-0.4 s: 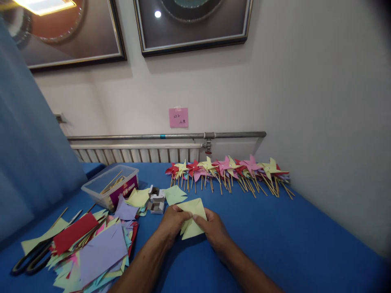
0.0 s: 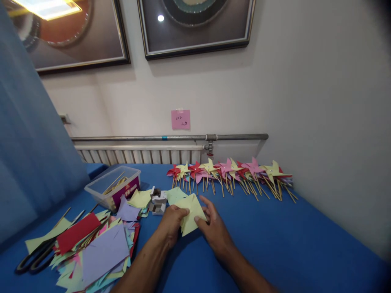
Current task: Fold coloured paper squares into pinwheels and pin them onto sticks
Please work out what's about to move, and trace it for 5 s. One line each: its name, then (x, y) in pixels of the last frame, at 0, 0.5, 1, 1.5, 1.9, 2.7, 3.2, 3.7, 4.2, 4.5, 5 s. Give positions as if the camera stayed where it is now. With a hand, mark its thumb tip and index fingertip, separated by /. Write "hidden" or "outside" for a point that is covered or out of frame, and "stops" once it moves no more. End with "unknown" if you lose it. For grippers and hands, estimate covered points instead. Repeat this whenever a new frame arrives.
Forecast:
left hand: (192, 209)/(193, 209) (190, 207)/(192, 205) (195, 212)/(196, 212) (196, 214)/(199, 214) (196, 214)/(198, 214) (199, 213)/(196, 218) (200, 214)/(199, 216) (198, 214)/(196, 217) (197, 213)/(197, 216) (196, 212)/(195, 217) (194, 211)/(189, 213)
right hand: (195, 215)/(199, 196) (194, 229)/(189, 220) (196, 215)/(194, 220) (197, 216)/(199, 223) (196, 215)/(199, 223) (199, 214)/(202, 222) (200, 211)/(203, 206) (197, 215)/(196, 210) (199, 208)/(200, 212) (201, 207)/(200, 209) (199, 211)/(198, 215)

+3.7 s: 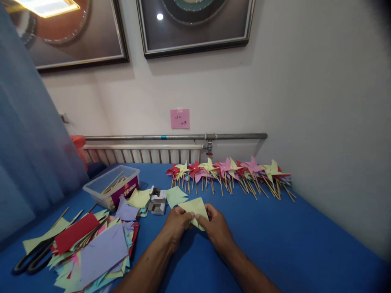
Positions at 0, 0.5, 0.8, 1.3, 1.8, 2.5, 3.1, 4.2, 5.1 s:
pale yellow paper pinwheel: (195, 212) (195, 213) (195, 212) (192, 212) (198, 218) (197, 221) (199, 221) (200, 220) (200, 217)
right hand: (196, 214)/(195, 210) (199, 207)/(199, 212) (200, 206)/(199, 209) (199, 211)/(197, 214) (201, 204)/(205, 207) (196, 213)/(196, 213) (196, 215)/(198, 208) (196, 214)/(200, 211) (199, 211)/(202, 208)

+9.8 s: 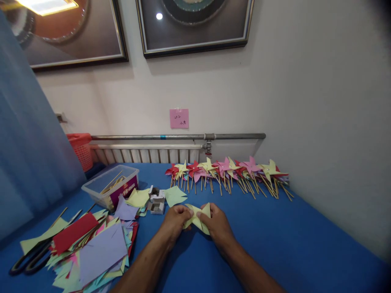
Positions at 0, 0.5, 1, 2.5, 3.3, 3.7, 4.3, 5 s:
left hand: (197, 209)/(191, 216) (198, 211)/(190, 217) (198, 214)/(190, 218) (197, 207)/(190, 218) (196, 209)/(191, 220) (197, 209)/(190, 219) (195, 218)/(191, 218) (187, 212)/(184, 215)

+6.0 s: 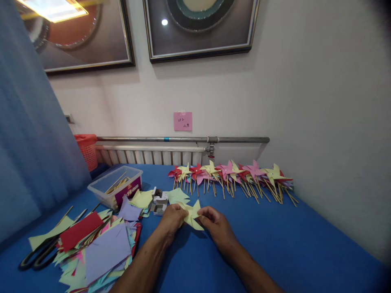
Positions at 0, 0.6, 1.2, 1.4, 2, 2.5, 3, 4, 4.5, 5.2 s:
pale yellow paper pinwheel: (192, 215) (196, 218) (197, 219) (198, 219) (200, 220) (200, 221) (199, 219) (200, 219) (203, 215) (202, 215)
small open grey cardboard box: (160, 209) (160, 209) (160, 209) (160, 209) (160, 209) (160, 209) (160, 209) (160, 209) (160, 209) (167, 218)
left hand: (189, 212)/(185, 214) (195, 216)/(191, 219) (199, 214)/(192, 218) (200, 215)/(193, 219) (201, 216)/(195, 219) (201, 218)/(195, 221) (199, 213)/(196, 221) (201, 216)/(193, 219) (156, 192)/(159, 193) (157, 197)/(159, 199)
right hand: (197, 215)/(197, 216) (196, 216)/(196, 218) (197, 215)/(197, 217) (197, 215)/(197, 212) (195, 215)/(200, 214) (195, 216)/(200, 212) (198, 216)/(201, 211) (196, 216)/(195, 209) (202, 213)/(199, 207) (201, 213)/(199, 208)

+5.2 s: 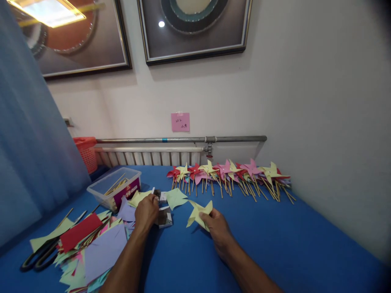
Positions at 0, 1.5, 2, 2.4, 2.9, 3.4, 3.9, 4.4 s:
small box of pins: (157, 195) hidden hidden hidden hidden (153, 206) stops
small metal pin: hidden hidden hidden hidden hidden (194, 219) (192, 215) (191, 211)
left hand: (156, 197)/(157, 199) (153, 203)/(154, 207) (155, 202)/(156, 206) (155, 204)/(156, 206) (156, 201)/(157, 204) (194, 218)/(194, 223) (193, 218)/(197, 221) (190, 212)/(190, 213)

